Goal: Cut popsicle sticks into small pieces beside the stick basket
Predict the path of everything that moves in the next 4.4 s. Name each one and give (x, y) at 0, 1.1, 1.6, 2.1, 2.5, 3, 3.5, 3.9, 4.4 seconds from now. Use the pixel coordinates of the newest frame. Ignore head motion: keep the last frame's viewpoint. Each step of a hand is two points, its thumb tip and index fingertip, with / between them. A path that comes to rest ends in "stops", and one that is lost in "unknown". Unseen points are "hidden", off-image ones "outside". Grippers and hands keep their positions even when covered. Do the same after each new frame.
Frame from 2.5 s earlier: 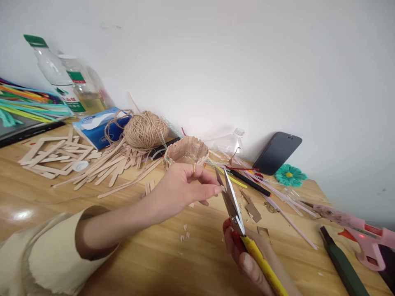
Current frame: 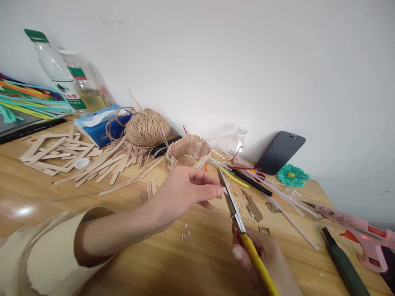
scissors with red and yellow handles: (243, 233) (256, 222) (259, 219) (270, 220) (278, 221) (263, 222) (267, 223) (263, 220) (263, 225)
small popsicle stick piece: hidden hidden hidden hidden hidden (235, 210) (236, 217) (233, 215) (233, 220)
left hand: (227, 192)/(223, 193) (173, 221)/(177, 226) (178, 220)/(177, 224) (186, 198)/(190, 200) (201, 187)/(201, 192) (237, 212)/(235, 209) (242, 220)/(238, 217) (235, 215)/(239, 216) (231, 217)/(236, 220)
right hand: (228, 246)/(244, 257) (249, 223)/(246, 248) (252, 220)/(246, 246) (260, 217)/(258, 252) (267, 215)/(257, 242) (236, 221)/(234, 218) (234, 218)/(236, 227) (233, 214)/(239, 233) (230, 217)/(237, 239)

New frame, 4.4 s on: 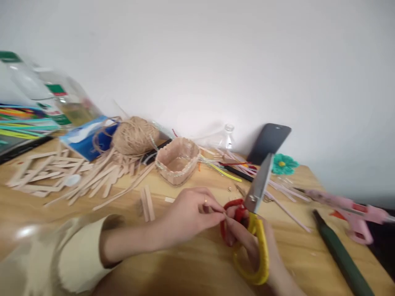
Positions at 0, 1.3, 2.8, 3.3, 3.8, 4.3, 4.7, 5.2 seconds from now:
scissors with red and yellow handles: (251, 217) (251, 218) (242, 217) (235, 213) (244, 215) stops
small popsicle stick piece: (225, 215) (224, 216) (220, 218) (216, 215) (221, 215) (221, 216) (222, 219) (222, 220)
left hand: (222, 213)/(227, 215) (225, 216)/(222, 218) (224, 220)/(216, 224) (216, 214)/(205, 224) (224, 216)/(219, 221) (222, 219)/(218, 221) stops
right hand: (220, 213)/(229, 233) (217, 216)/(229, 234) (221, 226)/(228, 229) (212, 225)/(221, 223) (219, 218)/(228, 225) (220, 221)/(227, 231) (221, 224)/(229, 235) (221, 220)/(230, 233)

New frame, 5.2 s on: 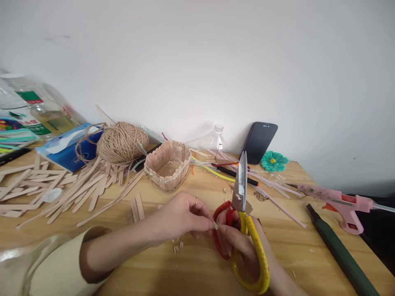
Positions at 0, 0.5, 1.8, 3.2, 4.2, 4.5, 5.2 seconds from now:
scissors with red and yellow handles: (241, 218) (240, 218) (231, 220) stops
small popsicle stick piece: (216, 225) (215, 220) (204, 179) (205, 185) stops
left hand: (218, 226)/(213, 228) (215, 221)/(212, 223) (203, 179)/(201, 182) (206, 185)/(206, 187) stops
right hand: (215, 226)/(225, 239) (212, 226)/(224, 239) (215, 240)/(218, 242) (213, 232)/(226, 239) (215, 231)/(224, 243) (212, 232)/(223, 242) (217, 237)/(221, 241)

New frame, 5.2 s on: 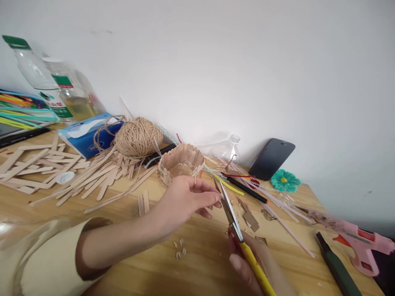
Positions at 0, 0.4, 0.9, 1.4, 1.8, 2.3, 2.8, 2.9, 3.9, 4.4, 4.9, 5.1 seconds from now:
scissors with red and yellow handles: (241, 239) (243, 242) (243, 241) (243, 242) (244, 243) (243, 244) (243, 243) (243, 243) (242, 243) (242, 243) (252, 239) (255, 238)
small popsicle stick piece: (222, 197) (223, 197) (223, 197) (224, 200) (224, 200) (223, 200) (224, 200) (223, 200) (222, 200) (221, 201) (223, 200) (224, 205)
left hand: (221, 196)/(221, 199) (224, 197)/(222, 200) (223, 198)/(221, 201) (225, 199)/(223, 203) (225, 201)/(223, 205) (224, 200)/(223, 205) (224, 201)/(223, 205) (225, 200)/(224, 204) (223, 202)/(221, 205) (221, 202)/(221, 206) (225, 202)/(225, 205) (227, 206)/(224, 210)
right hand: (230, 253)/(228, 257) (232, 257)/(228, 261) (231, 256)/(226, 254) (237, 262)/(217, 240) (234, 261)/(224, 254) (233, 260)/(235, 262) (234, 262)/(221, 248) (237, 264)/(220, 244) (233, 259)/(229, 261) (230, 256)/(240, 267) unknown

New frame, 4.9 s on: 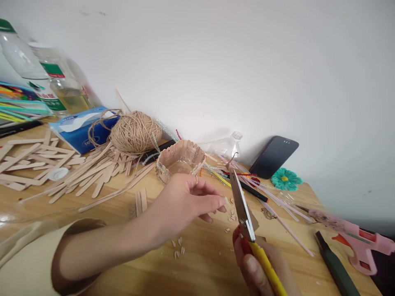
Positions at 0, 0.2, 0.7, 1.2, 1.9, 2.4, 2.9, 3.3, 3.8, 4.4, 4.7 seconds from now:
scissors with red and yellow handles: (254, 241) (257, 239) (271, 251) (270, 242) (267, 242) (270, 243) (267, 242) (246, 238) (227, 226) stops
small popsicle stick piece: (225, 201) (226, 205) (234, 239) (237, 243) (240, 260) (239, 251) (236, 246) (227, 240) (170, 241) (170, 243) hidden
left hand: (227, 202)/(227, 206) (230, 207)/(226, 211) (236, 240)/(232, 242) (238, 242)/(237, 238) (243, 253)/(245, 262) (243, 257)/(239, 249) (237, 242)/(236, 244) (229, 239)/(222, 239) (171, 237)/(169, 241) (167, 243)/(165, 245) (168, 244)/(167, 250)

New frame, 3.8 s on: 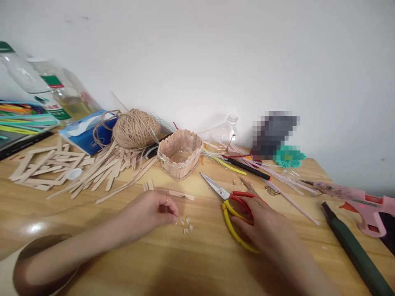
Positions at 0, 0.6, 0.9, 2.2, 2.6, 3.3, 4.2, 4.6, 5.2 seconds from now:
left hand: (179, 217)/(179, 220) (177, 222)/(175, 225) (178, 223)/(178, 228) (178, 223)/(178, 228) (181, 221)/(182, 220) (177, 221)/(173, 227) (177, 222)/(177, 228) (175, 219)/(173, 224) (179, 202)/(183, 206)
right hand: (238, 216)/(237, 202) (238, 201)/(242, 196) (236, 202)/(236, 196) (214, 221)/(209, 218) (208, 220)/(203, 223) (190, 227)/(188, 236) (187, 226)/(185, 234) (191, 225)/(188, 233) (205, 212)/(200, 213)

